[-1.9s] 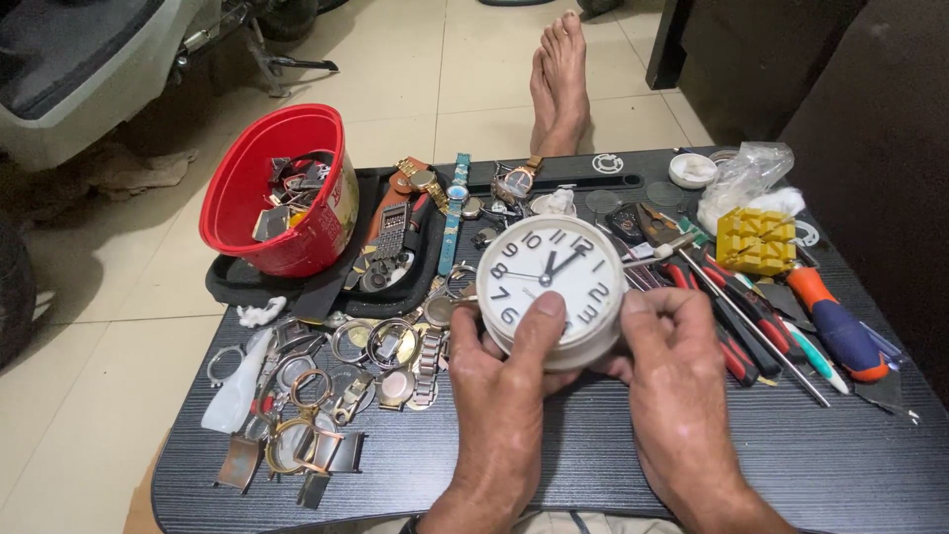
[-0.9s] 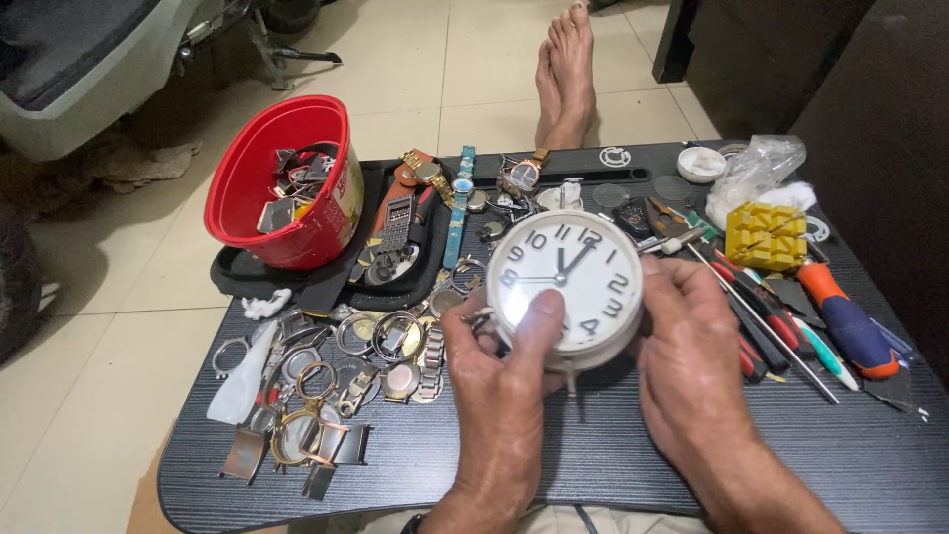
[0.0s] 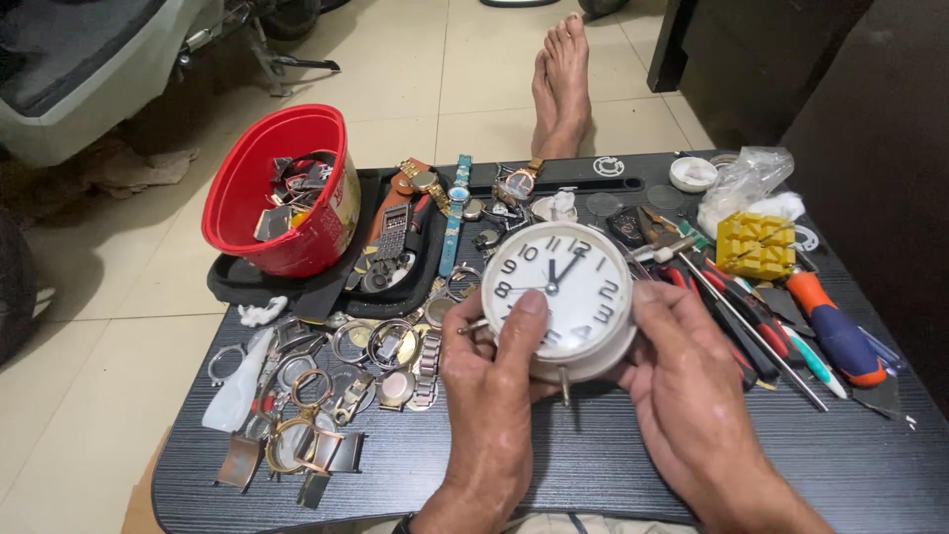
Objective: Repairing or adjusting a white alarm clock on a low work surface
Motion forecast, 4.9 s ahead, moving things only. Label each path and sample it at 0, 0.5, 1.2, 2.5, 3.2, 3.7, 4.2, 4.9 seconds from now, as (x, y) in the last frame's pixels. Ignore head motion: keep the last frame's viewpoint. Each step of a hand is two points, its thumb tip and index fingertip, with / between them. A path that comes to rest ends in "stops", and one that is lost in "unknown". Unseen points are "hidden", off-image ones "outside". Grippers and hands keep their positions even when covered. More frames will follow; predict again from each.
left hand: (534, 311)/(496, 291) (526, 309)/(495, 292) (530, 307)/(498, 295) (529, 310)/(495, 291) (532, 307)/(504, 297) (546, 310)/(519, 273) (523, 298)/(522, 276) (542, 309)/(537, 278)
right hand: (645, 295)/(617, 295) (644, 295)/(608, 293) (646, 285)/(598, 278) (642, 290)/(607, 284) (659, 277)/(623, 272) (651, 276)/(607, 265) (623, 301)/(598, 268) (656, 259)/(623, 271)

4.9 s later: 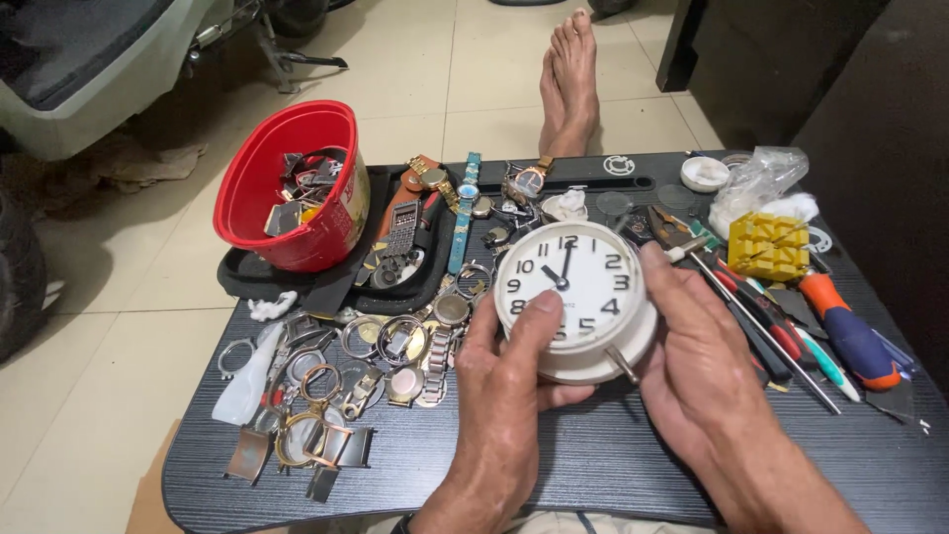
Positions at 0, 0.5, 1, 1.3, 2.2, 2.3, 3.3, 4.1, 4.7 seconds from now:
left hand: (548, 308)/(542, 278) (526, 299)/(525, 277) (542, 312)/(522, 289) (565, 316)/(524, 273) (556, 313)/(527, 274) (565, 318)/(535, 283) (559, 315)/(528, 285) (562, 317)/(531, 282) (566, 317)/(521, 278)
right hand: (662, 259)/(629, 272) (631, 295)/(614, 275) (639, 297)/(624, 268) (656, 272)/(623, 271) (631, 306)/(629, 267) (647, 277)/(629, 248) (650, 294)/(618, 263) (648, 273)/(623, 253) (650, 272)/(624, 257)

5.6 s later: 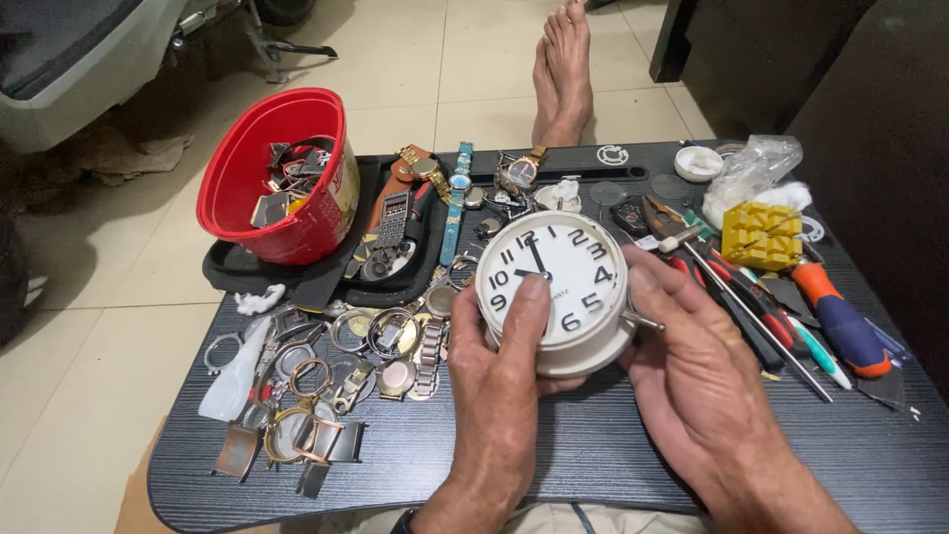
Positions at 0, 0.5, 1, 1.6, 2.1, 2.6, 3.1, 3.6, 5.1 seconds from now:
left hand: (532, 295)/(515, 273) (510, 294)/(513, 284) (519, 292)/(523, 279) (527, 300)/(519, 277) (535, 305)/(518, 274) (536, 301)/(503, 289) (540, 302)/(524, 283) (516, 297)/(521, 289) (516, 290)/(523, 286)
right hand: (641, 286)/(619, 251) (646, 290)/(627, 258) (634, 303)/(613, 264) (634, 302)/(623, 251) (651, 287)/(624, 257) (654, 293)/(637, 259) (652, 284)/(642, 262) (637, 304)/(625, 270) (640, 288)/(624, 260)

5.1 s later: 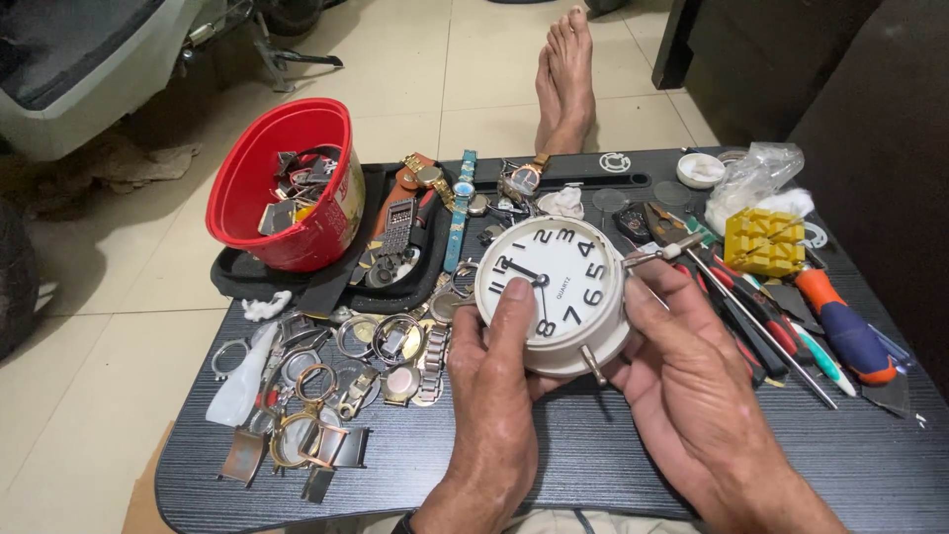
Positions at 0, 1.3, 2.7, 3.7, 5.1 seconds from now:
white alarm clock: (553, 294) (564, 299) (570, 301) (594, 310) (593, 311)
left hand: (516, 296)/(524, 291) (532, 306)/(519, 287) (530, 302)/(502, 291) (567, 316)/(516, 298) (544, 304)/(533, 296)
right hand: (639, 294)/(623, 266) (653, 287)/(616, 282) (629, 324)/(629, 265) (681, 286)/(647, 257) (679, 304)/(645, 269)

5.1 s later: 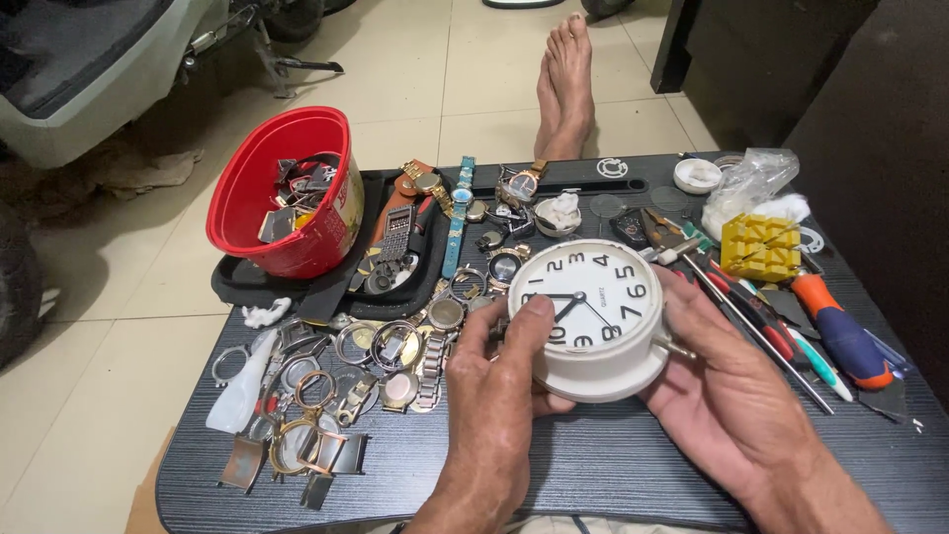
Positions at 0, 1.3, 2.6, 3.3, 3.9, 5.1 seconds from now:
white alarm clock: (589, 316) (578, 322) (564, 311) (560, 306) (570, 314) (551, 299)
left hand: (539, 310)/(530, 301) (557, 316)/(542, 300) (547, 312)/(526, 301) (554, 320)/(514, 299) (563, 330)/(517, 300) (537, 310)/(516, 292)
right hand: (674, 308)/(641, 273) (671, 319)/(658, 305) (650, 323)/(639, 295) (645, 300)/(614, 292) (637, 324)/(598, 301) (635, 303)/(592, 287)

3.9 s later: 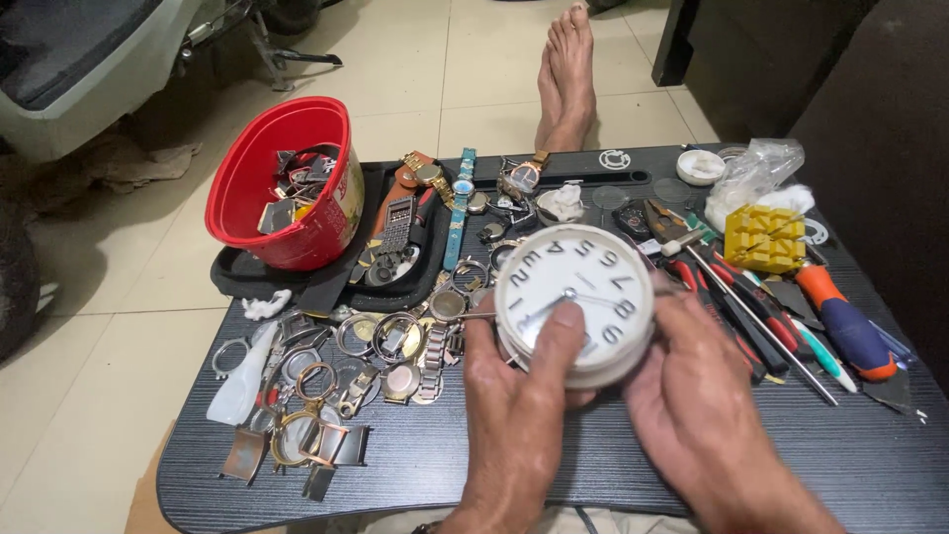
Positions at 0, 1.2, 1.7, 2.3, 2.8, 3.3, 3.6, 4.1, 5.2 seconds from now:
white alarm clock: (574, 304) (555, 289) (549, 281) (558, 287) (597, 307) (586, 301) (581, 302) (604, 327) (580, 302)
left hand: (568, 320)/(520, 290) (542, 299)/(519, 282) (525, 296)/(501, 288) (537, 295)/(505, 290) (553, 309)/(500, 281) (539, 310)/(531, 278) (551, 305)/(520, 277) (573, 329)/(539, 289) (538, 298)/(532, 279)
right hand: (643, 314)/(602, 292) (641, 292)/(596, 277) (636, 307)/(608, 288) (647, 304)/(626, 288) (679, 283)/(653, 271) (673, 288)/(658, 279) (670, 287)/(655, 290) (667, 291)/(662, 269) (664, 295)/(632, 277)

